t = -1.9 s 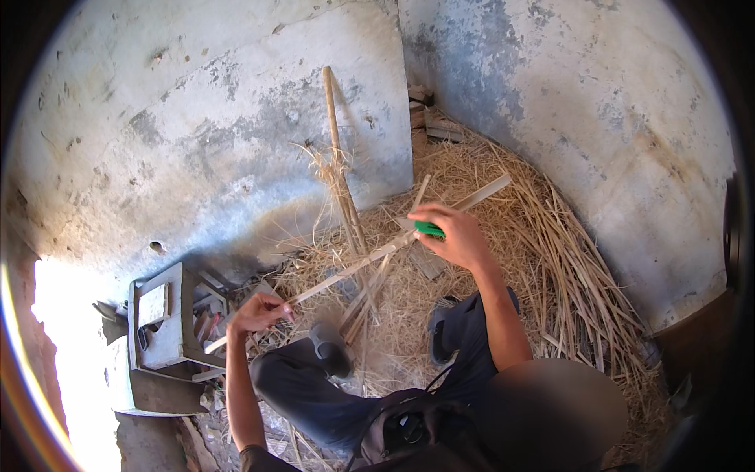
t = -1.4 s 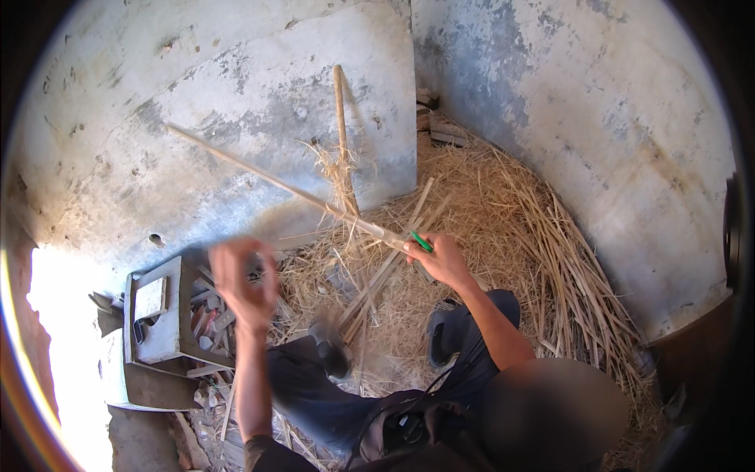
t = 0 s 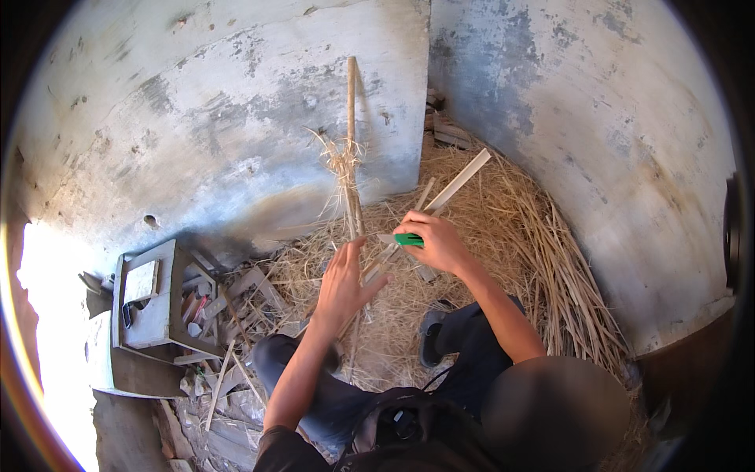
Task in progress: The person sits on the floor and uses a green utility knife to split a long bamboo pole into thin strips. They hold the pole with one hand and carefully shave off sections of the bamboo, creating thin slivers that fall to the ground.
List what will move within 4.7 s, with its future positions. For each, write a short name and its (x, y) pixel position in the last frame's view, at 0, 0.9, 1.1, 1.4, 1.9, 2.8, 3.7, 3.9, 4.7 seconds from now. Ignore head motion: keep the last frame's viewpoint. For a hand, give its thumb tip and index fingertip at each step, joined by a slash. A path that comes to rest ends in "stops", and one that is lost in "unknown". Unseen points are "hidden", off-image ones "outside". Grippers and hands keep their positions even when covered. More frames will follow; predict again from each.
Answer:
green utility knife: (407, 240) (448, 219) (428, 227) (440, 215) (413, 226) (384, 273) (390, 261) (405, 237) hidden
long flat bamboo strip: (393, 248) (371, 271) (375, 293) (391, 290) (372, 284) (360, 284) (365, 285) (371, 291) (374, 299)
left hand: (386, 273)/(367, 242) (365, 286)/(353, 288) (375, 316)/(366, 307) (400, 304)/(403, 298) (382, 284)/(377, 306) (366, 289)/(361, 306) (372, 297)/(366, 306) (376, 306)/(371, 316) (372, 308)/(372, 323)
right hand: (403, 246)/(398, 236) (422, 221)/(416, 199) (405, 236)/(397, 215) (416, 223)/(409, 203) (413, 235)/(413, 229) (382, 279)/(382, 267) (390, 268)/(392, 253) (404, 245)/(407, 231) (454, 227)/(461, 228)

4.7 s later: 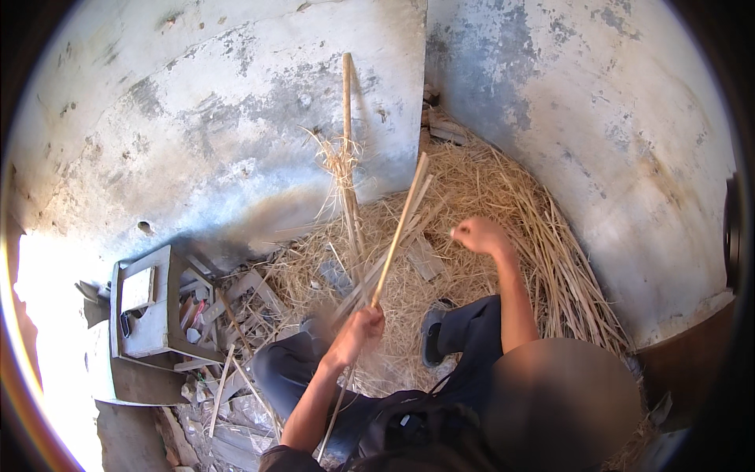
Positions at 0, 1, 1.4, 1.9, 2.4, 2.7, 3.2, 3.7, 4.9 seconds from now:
green utility knife: hidden (380, 283) (379, 280) (383, 273) (432, 206) (476, 183) (439, 206) (396, 263) (395, 259)
long flat bamboo strip: (374, 304) (356, 295) (357, 294) (359, 290) (373, 311) (379, 320) (374, 282) (367, 275) (366, 274)
left hand: (373, 314)/(373, 328) (352, 297)/(364, 315) (352, 298)/(362, 319) (355, 298)/(363, 319) (367, 319)/(372, 336) (371, 328)/(373, 346) (386, 284)/(373, 291) (378, 275)/(380, 283) (375, 278)/(377, 291)
right hand: (452, 226)/(459, 226) (377, 291)/(376, 276) (378, 289)/(376, 271) (384, 278)/(381, 261) (425, 210)/(425, 200) (463, 179)/(463, 180) (434, 210)/(437, 213) (395, 270)/(396, 257) (393, 265)/(395, 251)

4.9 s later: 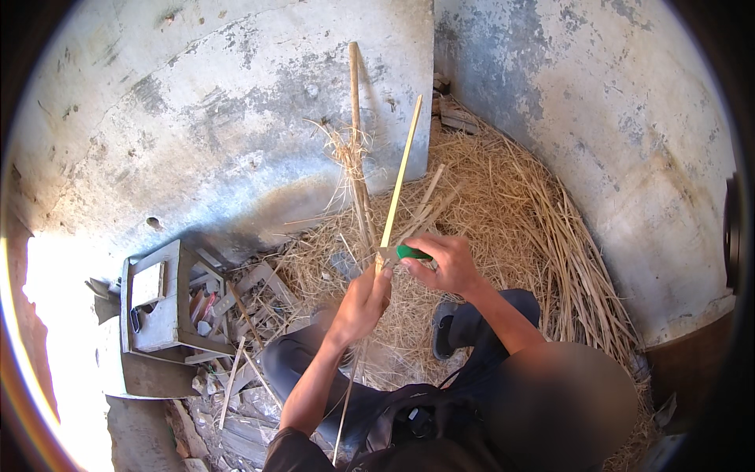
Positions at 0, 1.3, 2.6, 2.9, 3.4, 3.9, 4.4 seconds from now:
green utility knife: (408, 253) (511, 170) (400, 258) (404, 255) (427, 217) (471, 176) hidden
long flat bamboo strip: (379, 267) (402, 291) (371, 273) (374, 271) (385, 281) (396, 290) (395, 291)
left hand: (387, 271)/(389, 285) (405, 299)/(399, 310) (379, 274)/(386, 281) (382, 273)/(385, 289) (390, 282)/(391, 297) (402, 293)/(398, 312) (392, 296)/(392, 315)
right hand: (406, 258)/(408, 244) (502, 166)/(501, 168) (397, 266)/(398, 252) (400, 263)/(402, 248) (418, 230)/(421, 218) (461, 178)/(462, 174) (468, 214)/(474, 220)

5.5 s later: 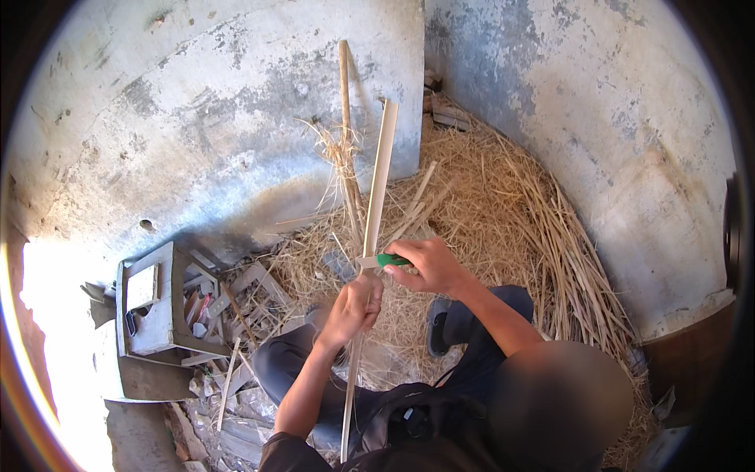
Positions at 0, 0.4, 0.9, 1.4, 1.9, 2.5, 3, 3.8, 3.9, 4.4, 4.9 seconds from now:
green utility knife: (389, 260) (388, 262) (387, 259) (393, 250) (401, 244) (398, 244) (404, 236) (470, 171) (511, 161) (450, 196) (387, 261)
long flat bamboo strip: (366, 270) (364, 273) (365, 272) (368, 272) (374, 276) (374, 277) (376, 278) (390, 297) (397, 304) (362, 276) (364, 273)
left hand: (357, 271)/(376, 300) (356, 271)/(375, 300) (355, 271)/(377, 298) (363, 273)/(379, 299) (370, 280)/(377, 307) (373, 282)/(375, 303) (376, 281)/(374, 304) (395, 299)/(388, 313) (397, 305)/(391, 317) (366, 277)/(371, 294) (361, 274)/(369, 302)
right hand: (388, 268)/(390, 257) (386, 271)/(387, 259) (386, 269)/(386, 257) (390, 260)/(391, 247) (400, 253)/(400, 240) (397, 254)/(400, 242) (401, 244)/(405, 233) (467, 168)/(468, 163) (498, 158)/(498, 160) (442, 202)/(438, 199) (387, 270)/(389, 257)

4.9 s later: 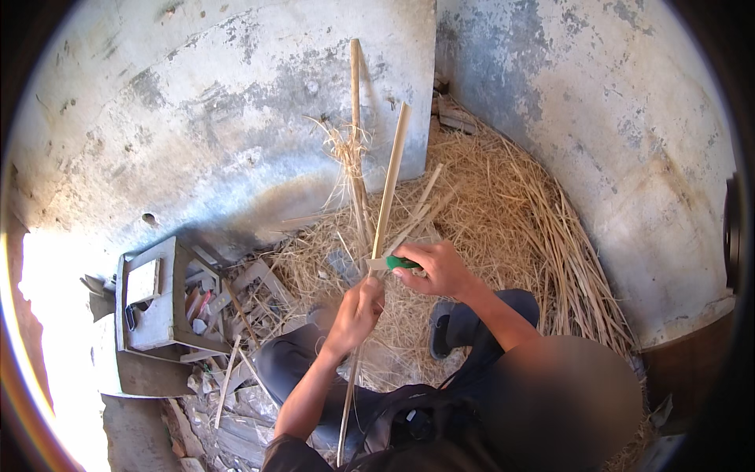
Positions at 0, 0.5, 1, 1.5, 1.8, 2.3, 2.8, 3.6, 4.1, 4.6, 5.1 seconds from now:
green utility knife: (396, 262) (400, 258) (404, 252) (442, 206) (481, 175) (541, 170) (431, 225) (407, 242) (422, 225) (458, 186) (481, 174)
long flat bamboo strip: (373, 274) (372, 275) (375, 277) (389, 286) (399, 295) (418, 306) (383, 271) (378, 274) (384, 278) (393, 291) (397, 293)
left hand: (370, 275)/(377, 303) (371, 277)/(376, 302) (375, 278)/(377, 304) (391, 288)/(387, 312) (401, 295)/(394, 315) (417, 309)/(406, 323) (377, 274)/(391, 293) (373, 271)/(380, 298) (384, 284)/(385, 297) (393, 290)/(393, 303) (400, 293)/(397, 302)
right hand: (396, 271)/(398, 259) (397, 268)/(400, 255) (402, 260)/(405, 248) (437, 212)/(438, 205) (472, 172)/(473, 170) (529, 162)/(524, 163) (428, 227)/(427, 216) (403, 251)/(407, 239) (418, 232)/(422, 222) (448, 191)/(451, 186) (473, 170)/(475, 170)

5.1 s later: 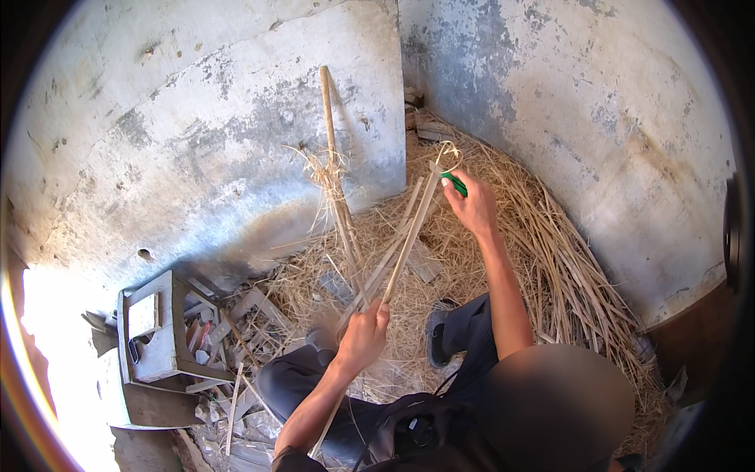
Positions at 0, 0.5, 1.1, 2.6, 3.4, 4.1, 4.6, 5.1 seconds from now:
green utility knife: (453, 182) (458, 184) (444, 193) (438, 205) (437, 217) (498, 190) (423, 214) (399, 248)
long flat bamboo strip: (383, 306) (386, 302) (387, 309) (379, 342) (377, 349) (367, 350) (360, 347) (359, 344)
left hand: (385, 305)/(385, 314) (374, 293)/(382, 285) (403, 248)/(408, 278) (398, 285)/(390, 297) (392, 287)/(395, 309) (376, 285)/(384, 310) (363, 281)/(378, 304) (358, 282)/(376, 305)
right hand: (444, 179)/(447, 179) (448, 181)/(447, 181) (437, 196)/(438, 187) (415, 209)/(409, 205) (423, 207)/(419, 210) (483, 176)/(477, 179) (413, 220)/(414, 211) (391, 254)/(385, 221)

